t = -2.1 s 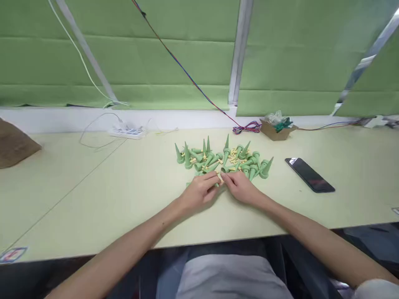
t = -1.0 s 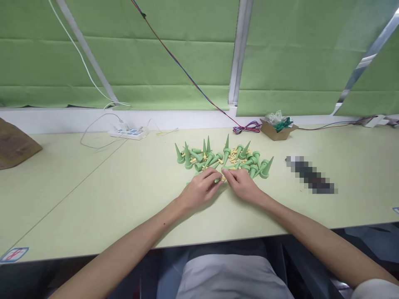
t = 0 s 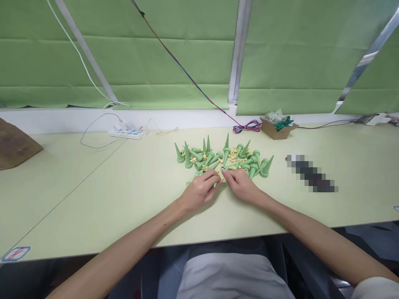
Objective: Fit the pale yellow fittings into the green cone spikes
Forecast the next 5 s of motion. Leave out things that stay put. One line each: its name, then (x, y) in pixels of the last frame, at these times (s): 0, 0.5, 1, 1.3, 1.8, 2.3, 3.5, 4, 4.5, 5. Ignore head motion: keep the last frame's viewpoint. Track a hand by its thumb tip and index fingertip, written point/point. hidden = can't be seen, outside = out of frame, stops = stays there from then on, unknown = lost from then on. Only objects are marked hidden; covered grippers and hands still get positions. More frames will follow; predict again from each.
green cone spike: (216, 184) (216, 184) (218, 177) (216, 175) (221, 173) (231, 166) (221, 146) stops
left hand: (220, 183)/(222, 185) (219, 183)/(223, 186) (220, 180)/(224, 178) (221, 177)/(219, 172) (222, 184)/(222, 169) (210, 170)/(210, 173) stops
right hand: (222, 170)/(234, 182) (222, 170)/(233, 182) (224, 166)/(236, 178) (227, 164)/(234, 176) (218, 177)/(227, 184) (231, 163)/(235, 169) (221, 139)/(219, 142) (224, 140)/(222, 144) (229, 145)/(225, 145) (232, 160)/(224, 161)

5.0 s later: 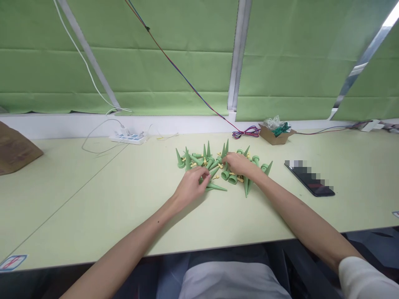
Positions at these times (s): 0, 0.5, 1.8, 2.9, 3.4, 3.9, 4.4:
green cone spike: hidden hidden (211, 174) (218, 186) (220, 190) stops
left hand: (209, 176)/(210, 180) (209, 176)/(209, 181) (215, 183)/(214, 179) (220, 193)/(216, 194) (222, 198)/(218, 199) (221, 197)/(222, 195) (220, 197)/(224, 185)
right hand: (232, 164)/(224, 166) (232, 161)/(226, 164) (217, 163)/(217, 169) (226, 162)/(222, 165) (219, 172)/(219, 173) (234, 156)/(227, 157) (231, 161)/(229, 162)

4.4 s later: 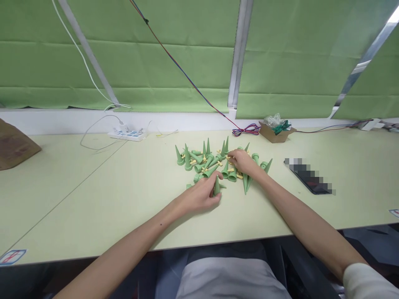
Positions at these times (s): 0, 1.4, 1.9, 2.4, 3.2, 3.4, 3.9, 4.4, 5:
green cone spike: (216, 186) (213, 181) (207, 174) (207, 177) stops
left hand: (219, 195)/(223, 182) (218, 180)/(217, 173) (211, 164)/(208, 166) (212, 166)/(209, 166) (213, 166)/(210, 167) (213, 168)/(211, 168) (213, 168)/(210, 169) (211, 165)/(207, 166) (213, 170)/(211, 170)
right hand: (231, 158)/(228, 160) (237, 157)/(229, 156) (223, 168)/(216, 172) (220, 170)/(215, 174) (219, 172)/(214, 176) (219, 172)/(215, 176) (218, 171)/(214, 178) (214, 180)/(211, 177) (215, 179)/(217, 184)

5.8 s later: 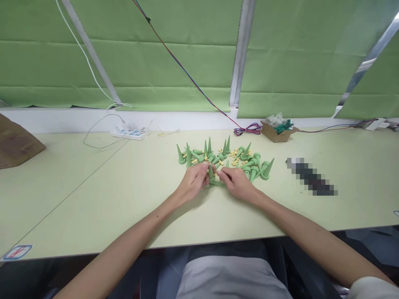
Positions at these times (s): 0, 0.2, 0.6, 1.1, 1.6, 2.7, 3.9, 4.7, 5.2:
green cone spike: (211, 174) (212, 173) (218, 174) (217, 172) (221, 166) (214, 173) (217, 169) (217, 173) (216, 168)
left hand: (207, 163)/(216, 174) (208, 162)/(214, 168) (215, 164)/(210, 167) (219, 174)/(214, 170) (216, 170)/(213, 167) (216, 176)/(220, 175) (219, 177)/(215, 173) (217, 165)/(216, 181) (219, 173)/(214, 174)
right hand: (219, 172)/(225, 182) (220, 169)/(226, 179) (225, 165)/(226, 173) (225, 166)/(230, 176) (229, 162)/(230, 173) (224, 168)/(230, 178) (225, 166)/(231, 177) (225, 167)/(225, 176) (223, 166)/(230, 177)

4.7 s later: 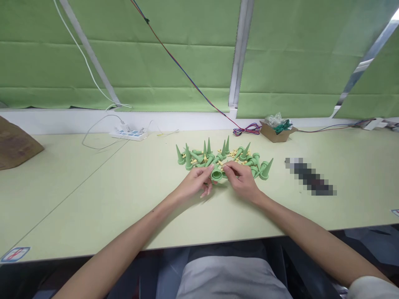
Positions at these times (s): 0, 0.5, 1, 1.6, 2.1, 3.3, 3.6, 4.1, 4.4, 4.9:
green cone spike: (216, 174) (215, 168) (222, 165) (218, 178) (220, 167) (216, 170) (219, 168) (219, 173) (219, 178) (220, 169)
left hand: (216, 165)/(215, 182) (218, 173)/(214, 174) (216, 168)/(211, 179) (219, 172)/(212, 182) (219, 176)/(214, 171) (218, 174)/(215, 175) (217, 173)/(217, 167) (217, 166)/(212, 184) (218, 170)/(211, 180) (218, 177)/(218, 167)
right hand: (224, 167)/(224, 176) (222, 167)/(229, 177) (228, 160)/(234, 173) (223, 166)/(226, 176) (228, 163)/(232, 176) (222, 168)/(230, 180) (224, 164)/(229, 177) (223, 166)/(228, 176) (223, 167)/(225, 176) (227, 164)/(232, 178)

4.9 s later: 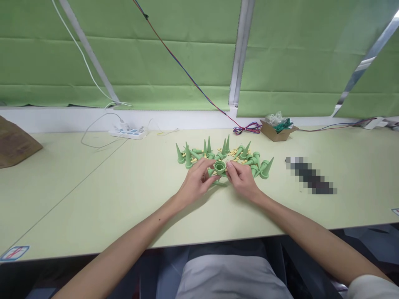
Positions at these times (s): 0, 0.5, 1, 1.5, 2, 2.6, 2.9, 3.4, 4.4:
left hand: (218, 176)/(218, 166) (215, 163)/(217, 185) (218, 170)/(214, 179) (216, 174)/(216, 168) (217, 165)/(216, 185) (222, 181)/(213, 178) (220, 175)/(215, 171) (218, 170)/(219, 177) (221, 177)/(214, 181)
right hand: (227, 163)/(232, 177) (225, 165)/(226, 175) (223, 167)/(225, 176) (223, 162)/(230, 176) (222, 166)/(223, 175) (223, 165)/(230, 179) (227, 162)/(229, 178) (226, 162)/(226, 176) (222, 164)/(233, 179)

